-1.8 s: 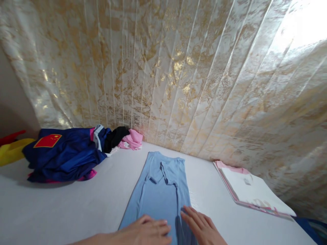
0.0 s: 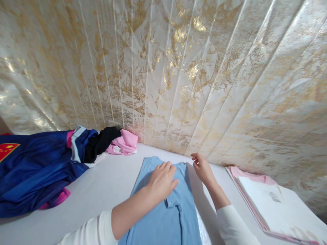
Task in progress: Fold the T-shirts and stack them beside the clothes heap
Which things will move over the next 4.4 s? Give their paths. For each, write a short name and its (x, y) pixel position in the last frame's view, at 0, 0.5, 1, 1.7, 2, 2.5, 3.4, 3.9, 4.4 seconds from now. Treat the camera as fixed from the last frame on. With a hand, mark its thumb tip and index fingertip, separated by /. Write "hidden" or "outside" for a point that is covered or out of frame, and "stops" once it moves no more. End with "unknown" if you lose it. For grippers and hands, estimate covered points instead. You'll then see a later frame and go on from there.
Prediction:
light blue T-shirt: (161, 210) (160, 212) (159, 214) (158, 217) (158, 217) (156, 216) (157, 213) (159, 207) (163, 204)
left hand: (176, 183)/(175, 174) (167, 173)/(165, 170) (160, 173)/(160, 169) (170, 199)/(171, 202) (166, 195)/(164, 200) (142, 191)/(153, 179) (153, 192)/(155, 176) (156, 170)/(157, 160) (179, 189)/(181, 174)
right hand: (195, 164)/(188, 158) (188, 176)/(180, 168) (178, 177)/(180, 166) (177, 187)/(173, 174) (172, 193)/(167, 176) (160, 199)/(161, 178) (171, 186)/(170, 173) (170, 189)/(174, 174) (189, 168)/(184, 161)

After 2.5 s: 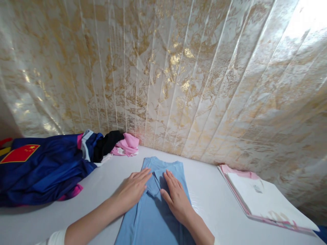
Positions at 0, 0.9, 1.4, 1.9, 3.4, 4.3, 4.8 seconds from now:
light blue T-shirt: (157, 206) (158, 203) (160, 200) (163, 198) stops
left hand: (145, 185)/(154, 176) (155, 185)/(156, 172) (156, 168)/(157, 160) (177, 183)/(178, 171) (165, 166)/(165, 158) (149, 191)/(155, 177) (146, 212)/(154, 189)
right hand: (160, 191)/(161, 174) (170, 181)/(169, 170) (169, 184)/(172, 172) (186, 166)/(181, 161) (176, 177)/(179, 167) (161, 180)/(157, 181) (161, 180)/(157, 181)

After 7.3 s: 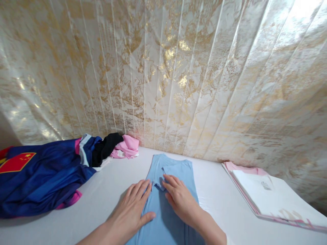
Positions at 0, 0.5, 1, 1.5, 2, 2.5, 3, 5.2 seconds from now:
light blue T-shirt: (167, 203) (168, 205) (168, 207) (165, 210) (166, 233) (164, 233) (165, 237) (161, 217)
left hand: (153, 213)/(153, 186) (163, 201)/(169, 184) (172, 196)/(173, 180) (153, 193)/(156, 178) outside/(152, 218) (142, 213)/(153, 198) outside outside
right hand: (171, 191)/(162, 182) (188, 195)/(182, 180) (183, 205)/(182, 185) (175, 210)/(176, 187) outside/(178, 223) outside outside (156, 158)/(158, 155)

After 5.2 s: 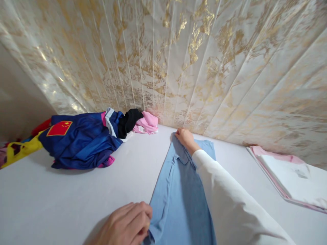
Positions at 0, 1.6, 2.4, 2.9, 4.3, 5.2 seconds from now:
light blue T-shirt: (185, 185) (188, 186) (192, 192) (193, 195) (189, 181) (189, 178)
right hand: (175, 136)/(176, 132) (173, 138)/(173, 132) (158, 206)/(155, 179) (159, 201)/(155, 180) (166, 141)/(172, 133) (169, 138)/(175, 131)

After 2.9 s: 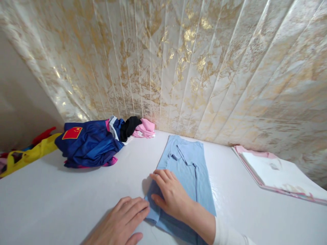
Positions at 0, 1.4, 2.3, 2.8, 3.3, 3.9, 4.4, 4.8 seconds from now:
light blue T-shirt: (183, 181) (181, 175) (182, 173) (182, 179) (182, 179) (181, 170) (179, 173) (180, 169)
left hand: (141, 229)/(151, 210) (159, 209)/(164, 180) (167, 195)/(169, 171) (171, 191)/(178, 174) (206, 240)/(215, 236) (200, 209)/(212, 208) unknown
right hand: (156, 190)/(153, 173) (162, 143)/(167, 137) (164, 140)/(169, 134) (187, 166)/(185, 154) (193, 174)/(193, 161) (192, 151)/(192, 144) (201, 154)/(198, 146) (200, 146)/(196, 141)

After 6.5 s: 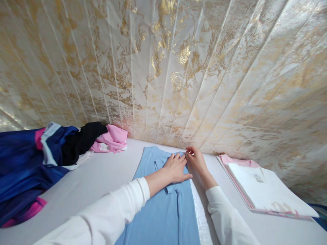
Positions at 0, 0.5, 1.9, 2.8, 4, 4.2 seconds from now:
light blue T-shirt: (161, 200) (160, 198) (156, 211) (159, 211) (154, 235) (155, 242)
left hand: (193, 176)/(187, 161) (174, 164)/(177, 153) (136, 190)/(147, 179) (137, 196)/(146, 177) (104, 240)/(110, 243) outside
right hand: (189, 153)/(186, 149) (192, 157)/(188, 149) outside/(117, 225) outside outside outside

